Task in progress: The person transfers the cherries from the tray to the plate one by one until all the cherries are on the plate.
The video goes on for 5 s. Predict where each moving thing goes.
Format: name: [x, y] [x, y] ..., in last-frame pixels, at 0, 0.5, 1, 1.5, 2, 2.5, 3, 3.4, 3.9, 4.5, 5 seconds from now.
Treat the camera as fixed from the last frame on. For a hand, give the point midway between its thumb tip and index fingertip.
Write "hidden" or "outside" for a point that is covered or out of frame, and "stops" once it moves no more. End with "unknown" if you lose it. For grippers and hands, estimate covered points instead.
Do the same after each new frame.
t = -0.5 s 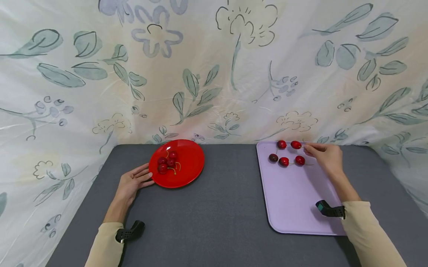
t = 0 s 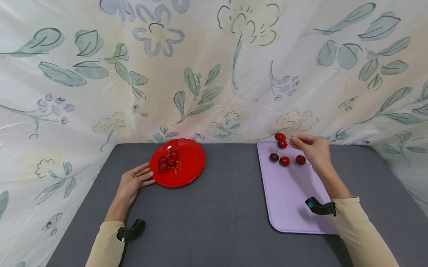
red cherry: [280, 136] [264, 141] [240, 145] [220, 151] [207, 154] [192, 156] [181, 158] stops
right hand: [295, 137] [277, 139] [254, 143] [233, 149] [219, 151] [203, 152] [192, 154] [189, 157] [195, 155] [211, 146] [246, 138]

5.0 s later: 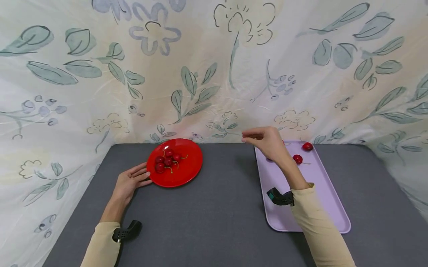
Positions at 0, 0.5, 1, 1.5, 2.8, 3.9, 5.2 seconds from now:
red cherry: [281, 160] [281, 160] [281, 160] [281, 160] [278, 151] [216, 147] [175, 160]
right hand: [243, 138] [281, 148] [295, 162] [292, 163] [286, 157] [222, 154] [180, 165]

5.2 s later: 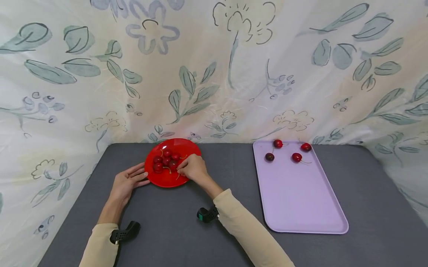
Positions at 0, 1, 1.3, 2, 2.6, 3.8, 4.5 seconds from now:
red cherry: [296, 157] [296, 157] [296, 157] [296, 157] [296, 157] [298, 157] [289, 149]
right hand: [178, 170] [202, 150] [232, 142] [296, 140] [319, 162] [303, 169] [294, 161]

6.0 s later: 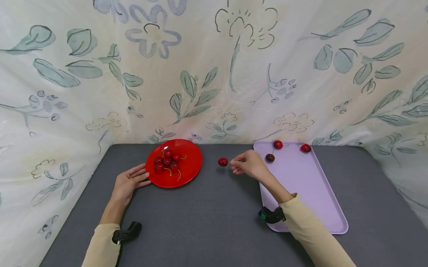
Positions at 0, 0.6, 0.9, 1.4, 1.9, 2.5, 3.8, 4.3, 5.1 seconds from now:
red cherry: [223, 162] [187, 171] [174, 172] [167, 172] [166, 175] stops
right hand: [232, 164] [196, 173] [183, 174] [174, 174] [176, 173] [185, 167] [276, 149] [276, 157] [273, 156]

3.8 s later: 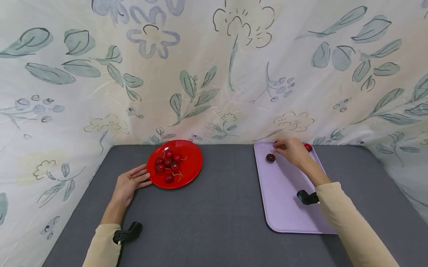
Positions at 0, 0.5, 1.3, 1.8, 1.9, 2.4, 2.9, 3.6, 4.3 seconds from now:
dark red cherry: [270, 157] [270, 158] [264, 152] [252, 149] [249, 150] [229, 152] [212, 153] [183, 166] [176, 171]
right hand: [276, 149] [276, 156] [273, 156] [260, 155] [257, 155] [237, 157] [220, 158] [190, 168] [183, 172]

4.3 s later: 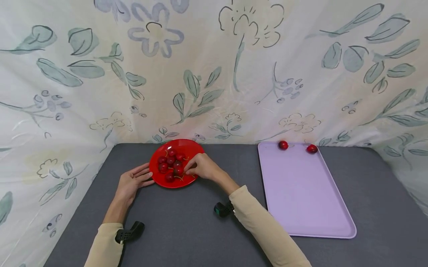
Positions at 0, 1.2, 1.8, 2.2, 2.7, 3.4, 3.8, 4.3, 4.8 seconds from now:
red cherry: [283, 145] [283, 145] [283, 145] [283, 145] [283, 145] [281, 145] [267, 139] [237, 148] [211, 160]
right hand: [186, 173] [218, 149] [274, 136] [291, 141] [298, 144] [295, 145] [278, 144] [248, 154] [222, 165]

